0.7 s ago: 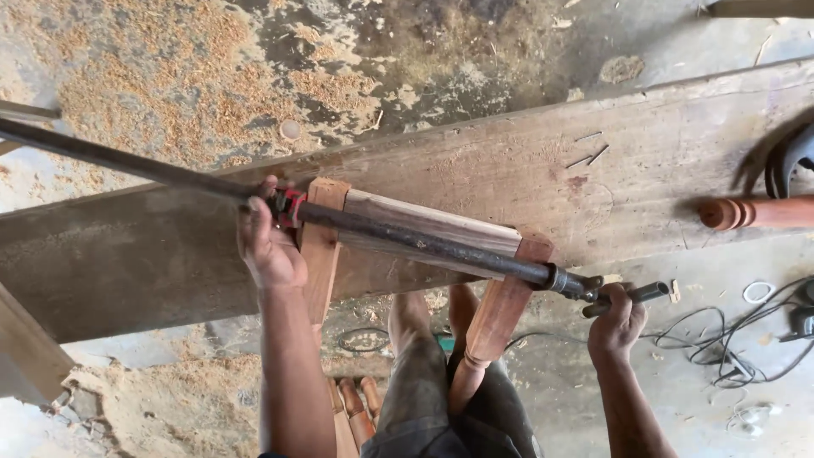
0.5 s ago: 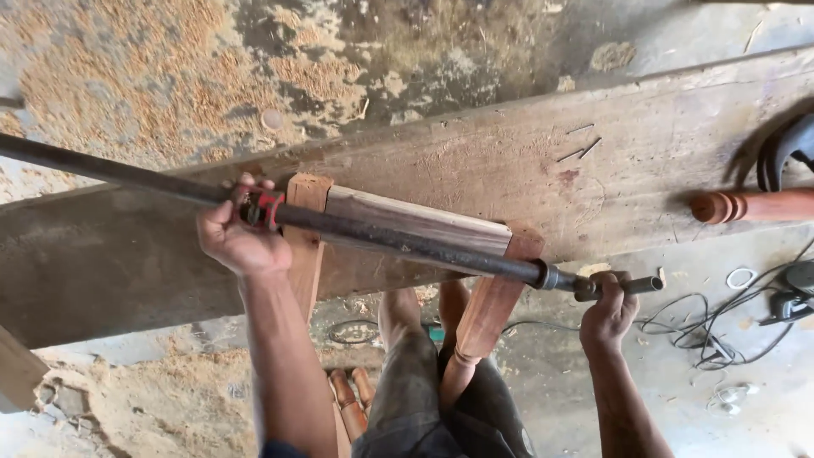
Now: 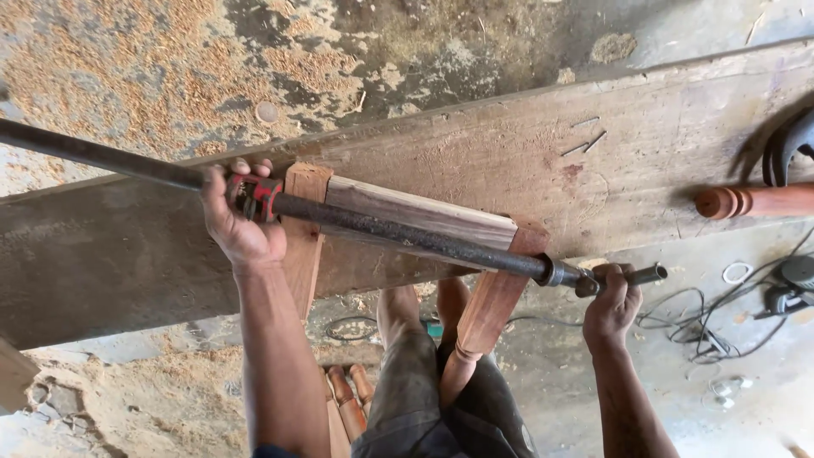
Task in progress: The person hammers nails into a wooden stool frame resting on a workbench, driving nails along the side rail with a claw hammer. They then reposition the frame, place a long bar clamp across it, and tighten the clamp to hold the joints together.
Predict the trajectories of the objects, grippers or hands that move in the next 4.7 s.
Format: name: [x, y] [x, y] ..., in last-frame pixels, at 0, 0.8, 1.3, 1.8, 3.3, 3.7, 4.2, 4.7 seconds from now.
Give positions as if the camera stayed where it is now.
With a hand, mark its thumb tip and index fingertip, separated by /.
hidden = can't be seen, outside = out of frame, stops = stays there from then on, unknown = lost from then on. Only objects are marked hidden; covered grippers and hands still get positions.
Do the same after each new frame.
long metal bar clamp with red jaw: [295, 207] [295, 208] [295, 205] [293, 205] [314, 209] [310, 212] stops
left hand: [199, 176]/[222, 176] [218, 179]/[222, 180] [216, 178]/[221, 175] [218, 176]/[219, 173] [242, 180]/[244, 174] [234, 179]/[230, 170] [504, 295]/[510, 217] [486, 280]/[511, 225]
right hand: [615, 271]/[599, 274] [631, 256]/[615, 264] [629, 252]/[609, 262] [626, 298]/[625, 255] [631, 287]/[607, 298] [629, 278]/[599, 290] [617, 275]/[589, 286] [610, 274]/[586, 286]

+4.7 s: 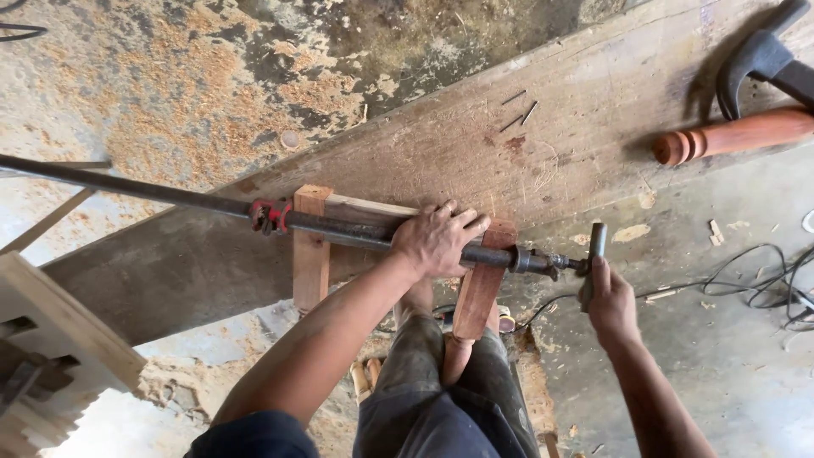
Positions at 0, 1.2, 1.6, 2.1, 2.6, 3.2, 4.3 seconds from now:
long metal bar clamp with red jaw: [303, 221] [321, 216] [318, 222] [310, 224] [313, 230] stops
dark claw hammer: [796, 81] [796, 81] [796, 81] [796, 81] [796, 81] [796, 81] [809, 115]
right hand: [604, 261]/[583, 277] [603, 260]/[582, 287] [561, 285]/[577, 256] [608, 257]/[584, 258] [583, 256]/[594, 255] [586, 271]/[583, 266] [748, 161]/outside

